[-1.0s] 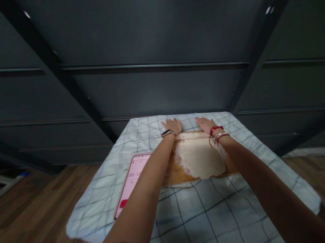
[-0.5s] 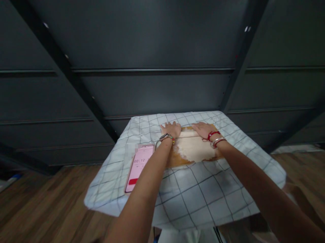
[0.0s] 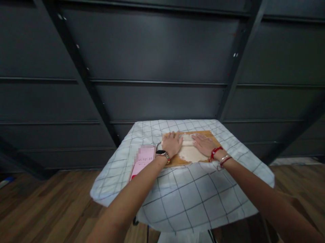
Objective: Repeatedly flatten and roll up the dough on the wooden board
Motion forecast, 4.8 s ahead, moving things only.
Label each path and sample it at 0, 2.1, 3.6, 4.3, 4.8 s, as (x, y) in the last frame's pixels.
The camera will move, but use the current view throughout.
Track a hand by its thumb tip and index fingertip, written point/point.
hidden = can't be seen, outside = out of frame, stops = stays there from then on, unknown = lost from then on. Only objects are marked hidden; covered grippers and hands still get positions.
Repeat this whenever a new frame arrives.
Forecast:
wooden rolling pin: (186, 143) (188, 143) (190, 137) (187, 139) (186, 137)
left hand: (182, 138)/(179, 132) (182, 138)/(180, 139) (179, 132)/(179, 132) stops

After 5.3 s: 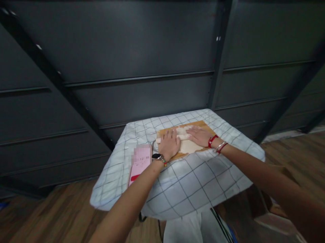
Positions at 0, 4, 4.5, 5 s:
left hand: (178, 138)/(175, 131) (176, 129)/(174, 126) (172, 121)/(168, 121) (176, 126)/(173, 124)

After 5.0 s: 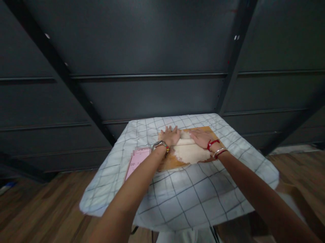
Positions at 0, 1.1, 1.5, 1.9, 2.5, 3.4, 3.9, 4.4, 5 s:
wooden rolling pin: (185, 142) (183, 151) (188, 151) stops
left hand: (180, 130)/(177, 126) (174, 143)/(176, 131) (169, 144)/(169, 134) (171, 144)/(170, 137) (171, 145)/(170, 137) (170, 144)/(170, 138) (170, 144)/(170, 138) (170, 143)/(170, 140) (170, 142)/(170, 141)
right hand: (190, 138)/(190, 132) (188, 154)/(183, 144) (176, 156)/(178, 154) (177, 157)/(176, 153) (177, 156)/(179, 159) (181, 161)/(183, 165) (189, 143)/(190, 148) (188, 142)/(183, 141) (178, 148)/(180, 152)

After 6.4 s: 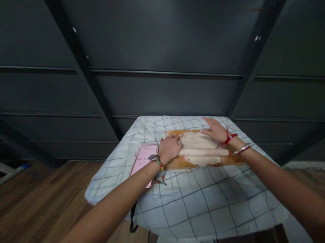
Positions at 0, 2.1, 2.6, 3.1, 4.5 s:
wooden rolling pin: (198, 153) (195, 154) (194, 143) stops
left hand: (179, 141)/(179, 142) (193, 149)/(190, 139) (185, 123)/(183, 117) (187, 131)/(186, 130) (189, 133)/(188, 133)

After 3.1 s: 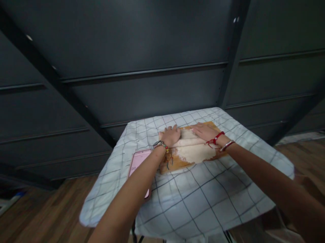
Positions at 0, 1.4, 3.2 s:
left hand: (179, 129)/(178, 128) (182, 131)/(181, 131) (185, 146)/(185, 135)
right hand: (192, 131)/(189, 129) (192, 135)/(191, 134) (200, 146)/(195, 140)

